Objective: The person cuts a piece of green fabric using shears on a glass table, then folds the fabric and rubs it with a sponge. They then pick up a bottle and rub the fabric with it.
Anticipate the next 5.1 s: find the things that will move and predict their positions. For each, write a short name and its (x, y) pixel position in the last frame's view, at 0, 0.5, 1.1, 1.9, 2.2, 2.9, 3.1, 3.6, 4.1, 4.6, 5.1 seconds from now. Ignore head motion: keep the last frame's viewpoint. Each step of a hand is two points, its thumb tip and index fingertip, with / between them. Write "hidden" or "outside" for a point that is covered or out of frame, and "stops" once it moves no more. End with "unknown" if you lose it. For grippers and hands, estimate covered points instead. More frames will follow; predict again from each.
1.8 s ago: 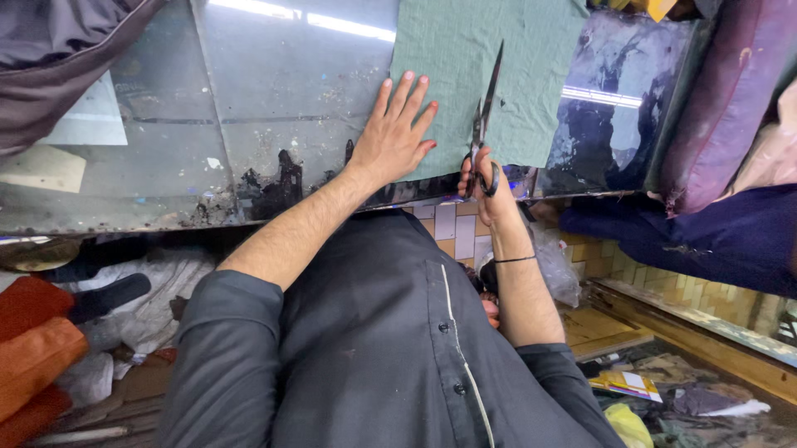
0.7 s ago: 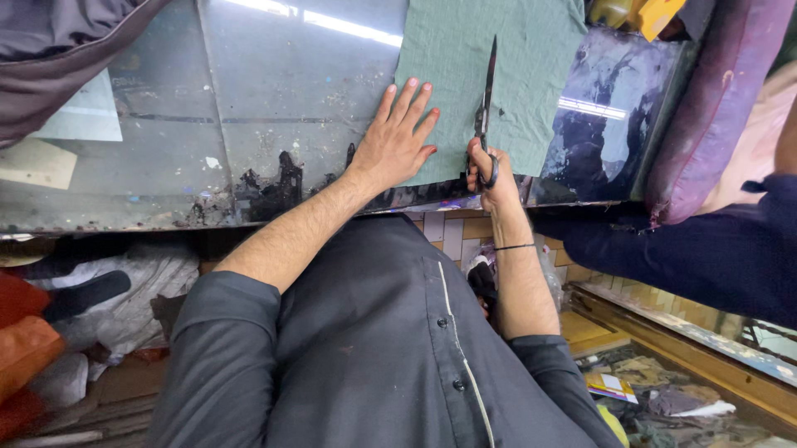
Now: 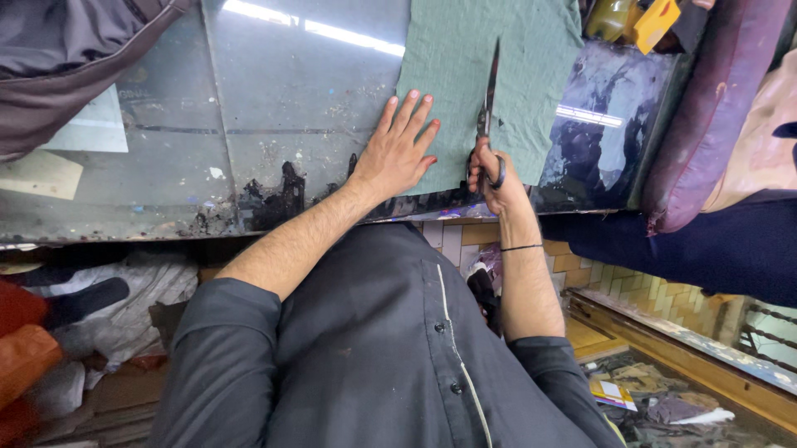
black-handled tailor shears: (483, 126) (485, 118) (488, 107) (491, 103) (493, 97) (496, 90) (501, 87) (499, 82) (499, 75) (502, 69) (507, 60)
right hand: (483, 141)/(477, 163) (484, 137)/(478, 156) (487, 127)/(481, 148) (498, 123)/(481, 146) (499, 115)/(482, 140) (491, 114)/(483, 134) (508, 108)/(485, 133) (505, 105)/(480, 131) (504, 97)/(479, 121) (505, 91)/(479, 118) (509, 79)/(485, 111)

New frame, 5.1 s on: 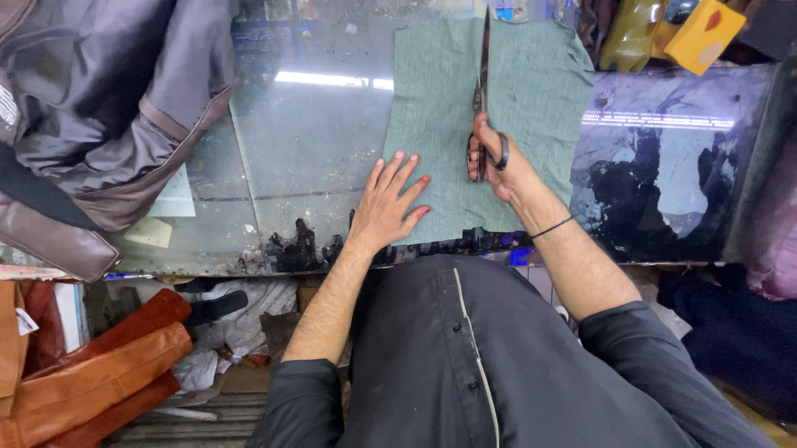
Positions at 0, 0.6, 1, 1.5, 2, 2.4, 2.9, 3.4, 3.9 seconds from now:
black-handled tailor shears: (481, 102) (489, 136) (566, 153) (602, 109) (613, 144) (634, 133) (617, 149) (608, 147) (575, 172)
large green fabric: (483, 127) (483, 127) (488, 122) (529, 133) (519, 135) (520, 138) (517, 129) (518, 137) (516, 138)
left hand: (427, 210)/(427, 179) (425, 213)/(426, 179) (446, 223)/(440, 193) (456, 241)/(446, 194) (487, 243)/(471, 201) (492, 244)/(475, 202) (483, 231)/(475, 220) stops
right hand: (483, 118)/(477, 149) (509, 144)/(491, 182) (580, 182)/(570, 192) (615, 135)/(605, 149) (644, 165)/(663, 166) (672, 157)/(693, 158) (662, 169)/(672, 172) (653, 165)/(662, 169) (616, 189)/(615, 199)

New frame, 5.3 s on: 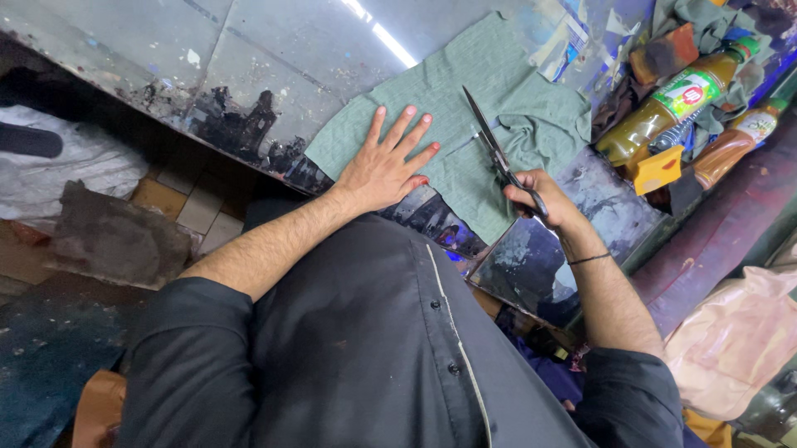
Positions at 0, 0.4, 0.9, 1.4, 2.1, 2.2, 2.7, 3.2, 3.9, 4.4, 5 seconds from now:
black-handled tailor shears: (497, 156) (503, 155) (496, 155) (496, 152) (499, 150) (496, 150) (494, 146) (494, 140) (492, 132) (492, 128) (489, 120)
right hand: (503, 191)/(519, 202) (518, 186)/(515, 196) (505, 191)/(509, 197) (502, 189)/(516, 197) (507, 186)/(510, 191) (505, 188)/(509, 192) (498, 187)/(512, 191) (499, 178)/(517, 188) (498, 168)/(510, 176) (503, 165)/(511, 174) (500, 155)/(504, 166)

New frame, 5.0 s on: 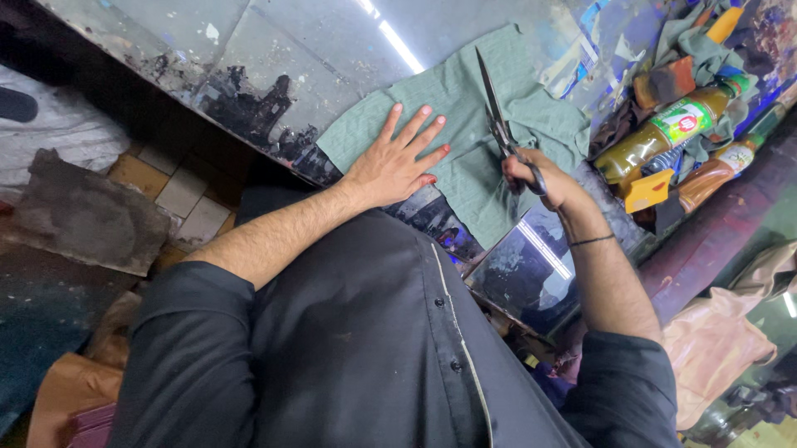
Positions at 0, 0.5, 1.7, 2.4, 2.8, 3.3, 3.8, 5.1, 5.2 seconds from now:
black-handled tailor shears: (501, 131) (493, 128) (494, 121) (499, 129) (489, 138) (460, 143) (444, 147) (450, 155) (450, 155)
large green fabric: (474, 131) (474, 131) (474, 131) (474, 131) (488, 148) (478, 151) (478, 155) (482, 165) (482, 165)
left hand: (433, 182)/(447, 146) (433, 182)/(445, 148) (434, 185)/(447, 151) (443, 128)/(439, 65) (482, 102)/(503, 49) (465, 104)/(467, 107) (461, 112)/(461, 115) (447, 127)/(450, 131) (444, 130)/(447, 133)
right hand: (508, 166)/(510, 177) (495, 163)/(506, 175) (494, 154)/(502, 163) (513, 161)/(507, 174) (502, 180)/(476, 185) (453, 177)/(429, 175) (427, 171)/(410, 183) (449, 202)/(409, 173) (449, 201)/(409, 172)

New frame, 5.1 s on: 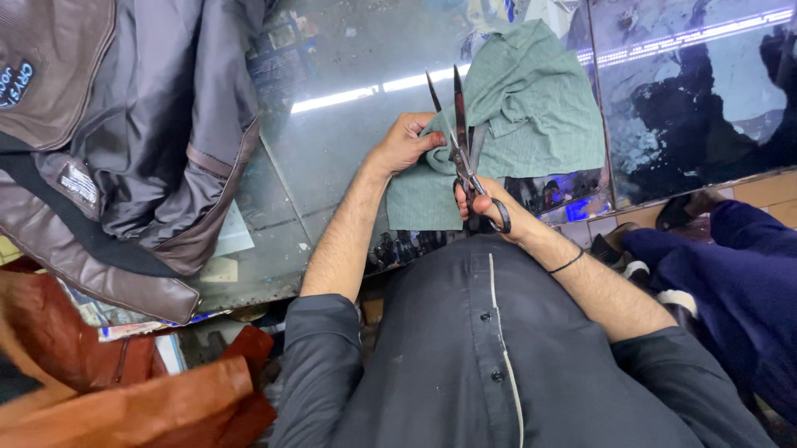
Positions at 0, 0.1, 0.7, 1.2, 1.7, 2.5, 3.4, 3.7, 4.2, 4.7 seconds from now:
black-handled tailor shears: (463, 165) (464, 164) (465, 161) (470, 151) (572, 171) (632, 212) (739, 167) (745, 151) (795, 151) (714, 113)
large green fabric: (513, 112) (513, 112) (516, 113) (522, 107) (531, 102) (607, 20) outside outside outside outside
left hand: (449, 139)/(457, 133) (450, 143)/(457, 136) (452, 146)/(460, 139) (451, 150)/(454, 149) (413, 52)/(411, 45) (552, 14)/outside outside outside outside (711, 144)/(670, 111)
right hand: (491, 207)/(461, 200) (490, 205)/(461, 199) (491, 203)/(467, 204) (470, 194)/(473, 201) (543, 202)/(542, 207) (580, 237)/(581, 242) (673, 196)/(677, 199) (683, 183)/(688, 186) (740, 180)/(736, 185) (676, 135)/(674, 133)

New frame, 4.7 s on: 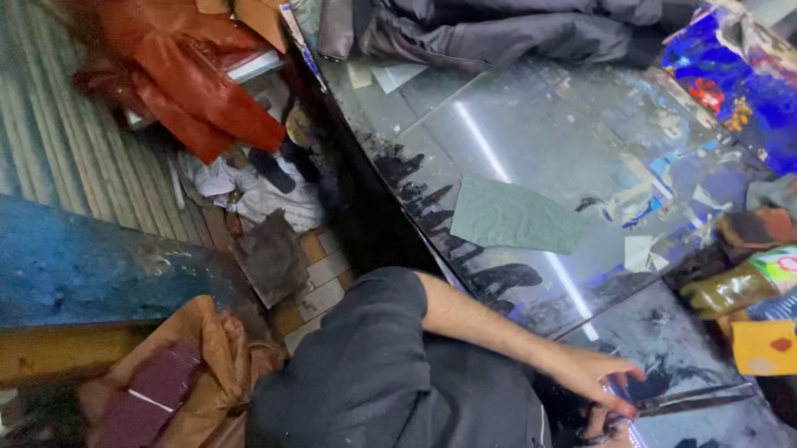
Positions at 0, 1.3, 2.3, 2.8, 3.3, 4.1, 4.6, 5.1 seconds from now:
black-handled tailor shears: (654, 406) outside outside hidden hidden hidden hidden hidden
small green fabric piece: (517, 218) (517, 218) (549, 247) (564, 255) (623, 280) hidden hidden hidden
left hand: (622, 412)/(639, 380) (597, 315)/(612, 299) (516, 251)/(515, 227) (524, 261)/(523, 237) (582, 316)/(594, 286) (285, 239)/(277, 236) (232, 99)/(235, 98) (176, 5)/(174, 18)
right hand: (616, 394)/(616, 394) outside (711, 442)/(756, 447) (534, 327)/(547, 311) (541, 278)/(558, 260) (359, 124)/(358, 106) (279, 50)/(280, 21) (284, 49)/(287, 18)

